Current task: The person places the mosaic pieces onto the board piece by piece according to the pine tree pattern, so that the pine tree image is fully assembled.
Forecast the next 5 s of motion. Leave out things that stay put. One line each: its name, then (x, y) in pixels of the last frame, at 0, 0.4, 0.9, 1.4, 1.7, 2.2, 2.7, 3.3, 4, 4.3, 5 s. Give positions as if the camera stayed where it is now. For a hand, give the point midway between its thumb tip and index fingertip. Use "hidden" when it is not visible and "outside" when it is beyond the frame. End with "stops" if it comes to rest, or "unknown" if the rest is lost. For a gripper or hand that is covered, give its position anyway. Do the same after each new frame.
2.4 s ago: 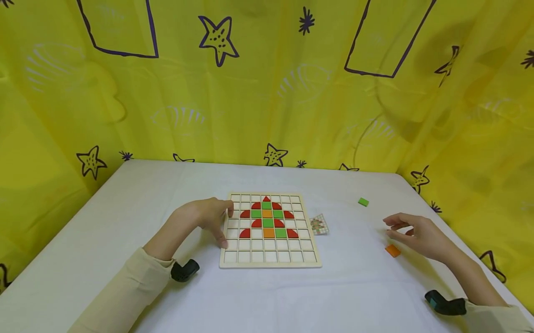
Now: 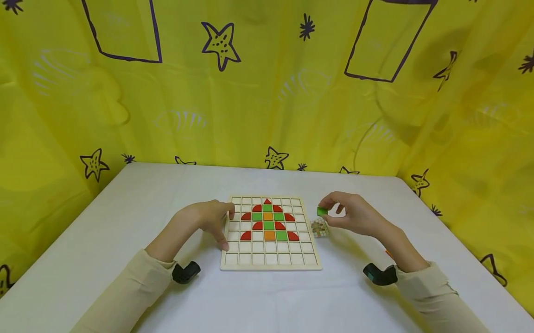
green square mosaic tile: (322, 212) (303, 213) (281, 223) (265, 232) (261, 234) stops
right hand: (326, 215) (307, 216) (285, 227) (266, 234) (262, 236) (260, 236) (272, 225) (320, 199) (354, 195) (363, 198) (367, 205)

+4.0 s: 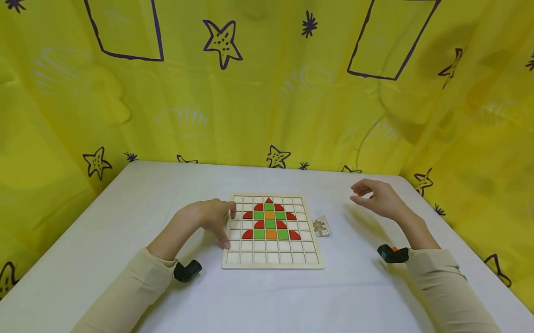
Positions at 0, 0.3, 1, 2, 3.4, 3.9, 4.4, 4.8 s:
green square mosaic tile: hidden hidden (366, 203) (362, 203) (323, 212) (307, 221) (286, 232) (274, 242)
right hand: (357, 194) (365, 197) (369, 204) (367, 203) (328, 215) (312, 224) (290, 234) (278, 243)

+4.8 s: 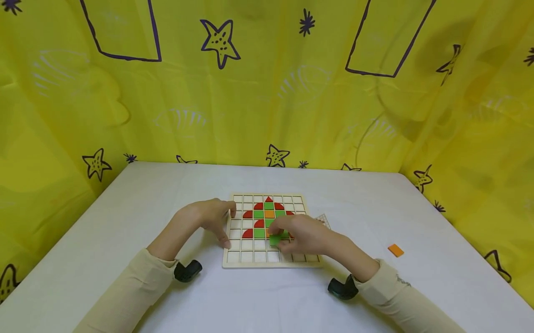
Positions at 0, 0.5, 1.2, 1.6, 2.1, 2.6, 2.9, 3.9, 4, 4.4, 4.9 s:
orange square mosaic tile: (396, 250) (396, 250) (396, 250) (396, 250) (396, 250) (396, 250) (396, 250) (393, 250) (392, 249) (383, 248) (363, 239)
right hand: (278, 242) (275, 246) (300, 240) (317, 237) (340, 234) (365, 233) (378, 236) (397, 253) (397, 252) (389, 251) (367, 244)

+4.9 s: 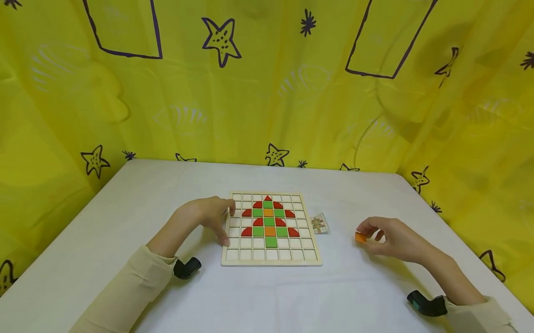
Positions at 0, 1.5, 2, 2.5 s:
orange square mosaic tile: (361, 238) (310, 233) (292, 239) (275, 253)
right hand: (365, 243) (316, 237) (298, 244) (281, 255)

